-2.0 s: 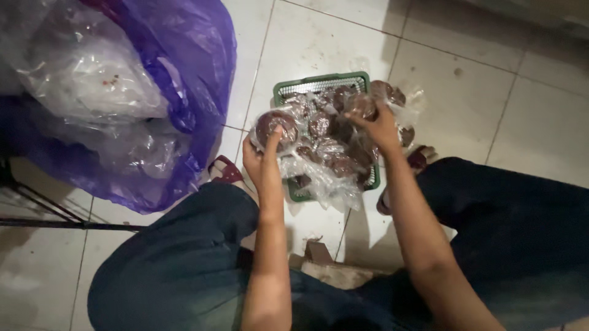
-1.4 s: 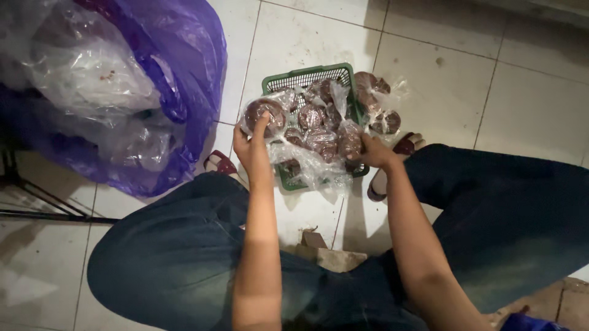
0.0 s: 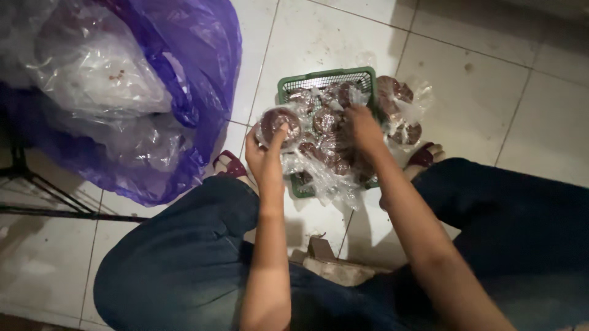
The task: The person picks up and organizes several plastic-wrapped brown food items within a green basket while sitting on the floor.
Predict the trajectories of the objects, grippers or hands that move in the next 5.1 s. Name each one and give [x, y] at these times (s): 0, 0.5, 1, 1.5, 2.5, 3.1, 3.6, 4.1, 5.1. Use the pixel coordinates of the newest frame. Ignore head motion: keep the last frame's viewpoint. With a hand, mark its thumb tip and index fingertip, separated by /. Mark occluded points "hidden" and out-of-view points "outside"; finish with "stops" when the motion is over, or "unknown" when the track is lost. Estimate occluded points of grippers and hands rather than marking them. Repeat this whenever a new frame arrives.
large dark wrapped brown cake: [280, 127] [278, 126] [264, 128] [269, 125] [273, 127] [276, 126] [279, 128] [281, 127] [275, 131]
small round wrapped brown cake: [325, 121] [323, 119] [317, 113] [302, 99] stops
small dark wrapped brown cake: [347, 95] [347, 95] [347, 95] [347, 95] [346, 93] [337, 97] [328, 98] stops
left hand: [283, 127]/[268, 119] [281, 129]/[263, 119] [265, 128]/[253, 120] [270, 125]/[260, 117] [276, 128]/[263, 119] [279, 127]/[266, 118] [282, 127]/[268, 120] [282, 128]/[268, 119] [278, 131]/[264, 123]
right hand: [346, 123]/[344, 112] [325, 119]/[321, 108] [320, 116]/[316, 110] [305, 114]/[316, 95] [330, 108]/[350, 80] [326, 110]/[353, 88] [316, 111]/[340, 86] [329, 110]/[340, 85] [359, 151]/[377, 125]

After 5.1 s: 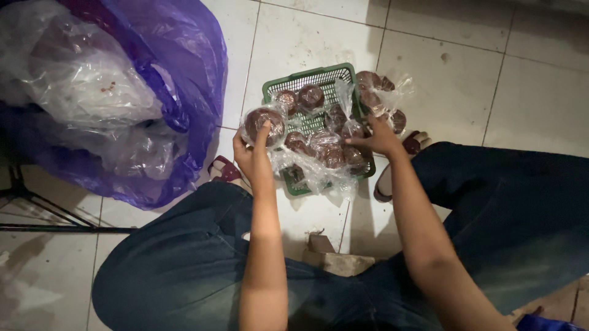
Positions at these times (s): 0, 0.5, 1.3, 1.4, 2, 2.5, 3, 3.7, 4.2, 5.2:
large dark wrapped brown cake: [263, 126] [263, 126] [268, 122] [269, 121] [272, 132] [290, 124] [281, 121] [285, 122] [310, 122] [268, 124]
small wrapped brown cake: [355, 156] hidden hidden hidden [356, 125] [320, 89] [332, 85] [333, 87] [328, 89] [328, 89]
left hand: [265, 125]/[252, 121] [264, 125]/[251, 122] [270, 120]/[254, 117] [271, 120]/[257, 116] [275, 131]/[260, 127] [293, 122]/[275, 118] [285, 121]/[270, 115] [289, 120]/[273, 115] [318, 118]/[296, 111] [273, 121]/[254, 119]
right hand: [348, 143]/[363, 117] [349, 139]/[363, 133] [361, 156]/[363, 132] [360, 165]/[361, 128] [357, 121]/[353, 115] [314, 92]/[321, 79] [333, 95]/[340, 76] [337, 116]/[339, 89] [366, 110]/[378, 92] [366, 109]/[373, 104]

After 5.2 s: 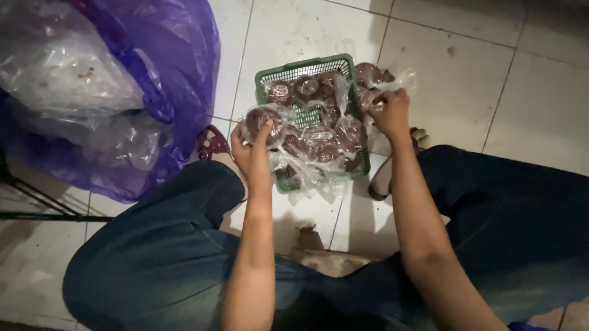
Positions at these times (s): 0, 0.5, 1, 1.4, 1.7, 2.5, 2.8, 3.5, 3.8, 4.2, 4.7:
large dark wrapped brown cake: [263, 125] [259, 128] [265, 134] [258, 134] [256, 135] [257, 127] [257, 126] [260, 130] [243, 131] [244, 132] [251, 130]
medium wrapped brown cake: [327, 151] [326, 150] [331, 158] [331, 154] [329, 136] [338, 80] stops
brown cake in crinkled wrap: [318, 139] [318, 139] [318, 139] [318, 139] [318, 139] [318, 139] [318, 139] [318, 139] [318, 139] [305, 143] [317, 107]
left hand: [268, 123]/[249, 118] [265, 125]/[242, 122] [270, 131]/[249, 125] [259, 132]/[245, 129] [255, 130]/[243, 129] [257, 124]/[245, 121] [260, 124]/[247, 121] [261, 128]/[246, 126] [245, 128]/[228, 125] [243, 131]/[232, 126] [253, 130]/[238, 126]
right hand: [367, 110]/[375, 104] [323, 166]/[316, 142] [322, 162]/[329, 142] [336, 167]/[333, 142] [333, 138]/[333, 116] [333, 84]/[343, 65] [342, 89]/[340, 72] [330, 92]/[327, 80] [290, 160]/[288, 125] [289, 153]/[293, 135] [318, 110]/[332, 99]

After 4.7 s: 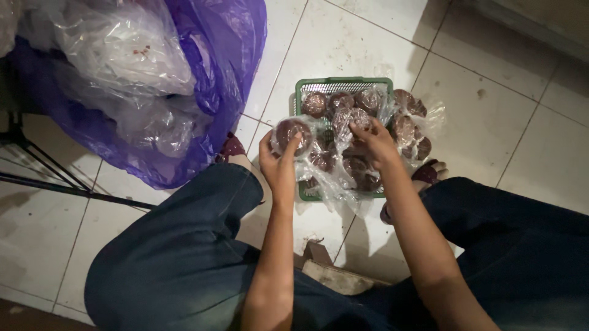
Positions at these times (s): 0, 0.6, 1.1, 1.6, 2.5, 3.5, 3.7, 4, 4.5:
large dark wrapped brown cake: [293, 136] [298, 140] [300, 137] [307, 138] [323, 132] [315, 97] [315, 97] [314, 99] [316, 103]
large wrapped brown cake: hidden hidden hidden hidden [307, 142] [294, 139] [295, 138] [294, 137] [298, 141]
brown cake in crinkled wrap: [351, 123] [334, 110] [317, 100] stops
left hand: [297, 136]/[278, 129] [307, 144]/[275, 132] [307, 137]/[280, 129] [304, 135]/[297, 128] [312, 143]/[296, 130] [292, 143]/[283, 141] [293, 142]/[284, 140] [292, 142]/[284, 138] [296, 145]/[288, 141]
right hand: [354, 127]/[366, 118] [337, 117]/[342, 108] [322, 103]/[333, 94] [314, 136]/[313, 123] [324, 148]/[323, 118] [313, 114]/[320, 80] [311, 115]/[319, 81] [315, 120]/[331, 86] [305, 115]/[310, 88]

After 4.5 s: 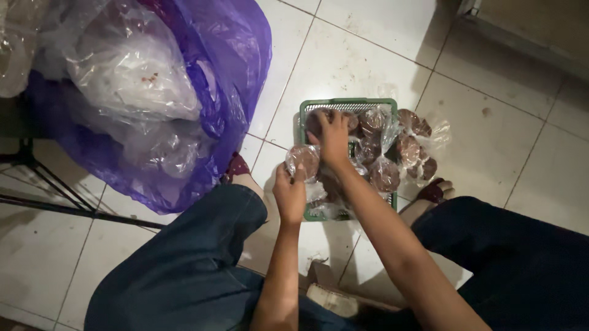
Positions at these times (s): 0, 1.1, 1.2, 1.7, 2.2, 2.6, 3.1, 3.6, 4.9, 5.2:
large dark wrapped brown cake: [321, 122] [350, 116] stops
large wrapped brown cake: [303, 162] [306, 159] [307, 160] [315, 156] [378, 122] [380, 115] [377, 123] stops
reddish wrapped brown cake: hidden hidden hidden [328, 190] [328, 190] [328, 190] [324, 191] [321, 199] stops
left hand: [301, 166]/[292, 162] [303, 165]/[294, 159] [303, 165]/[294, 159] [310, 164]/[301, 154] [327, 172]/[318, 161] [325, 172]/[318, 163] [322, 177]/[315, 167] [308, 197]/[309, 182] [307, 198]/[300, 170] [311, 194]/[302, 169]
right hand: [310, 135]/[316, 109] [352, 122]/[364, 117] [354, 122]/[374, 113] [328, 158]/[326, 147] [385, 121]/[399, 115] [382, 120]/[395, 106] [384, 136]/[403, 119] [336, 175]/[340, 162] [313, 181]/[313, 162] [315, 186]/[311, 166]

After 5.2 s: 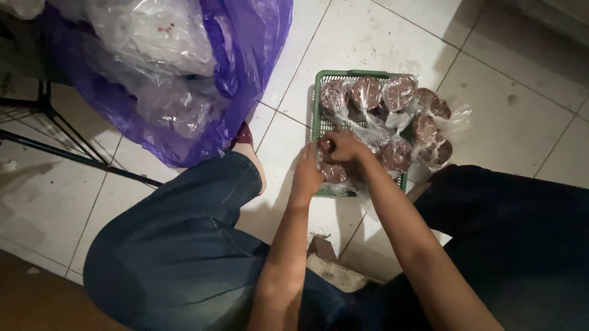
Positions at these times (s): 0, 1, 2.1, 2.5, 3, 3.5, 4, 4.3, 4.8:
reddish wrapped brown cake: [332, 172] [343, 125] [336, 119] [332, 121] [340, 119] [341, 136] [330, 126] stops
left hand: [322, 167]/[313, 140] [321, 131]/[326, 126] [317, 121]/[318, 109] [309, 119]/[315, 112] [327, 126]/[319, 111] [322, 145]/[319, 131] [324, 152]/[317, 138] [327, 156]/[320, 141] [326, 157]/[324, 138]
right hand: [326, 161]/[323, 140] [356, 114]/[345, 113] [348, 115]/[348, 98] [341, 115]/[345, 100] [345, 119]/[346, 93] [343, 137]/[343, 128] [330, 128]/[340, 122] [332, 128]/[340, 121] [370, 153]/[368, 138]

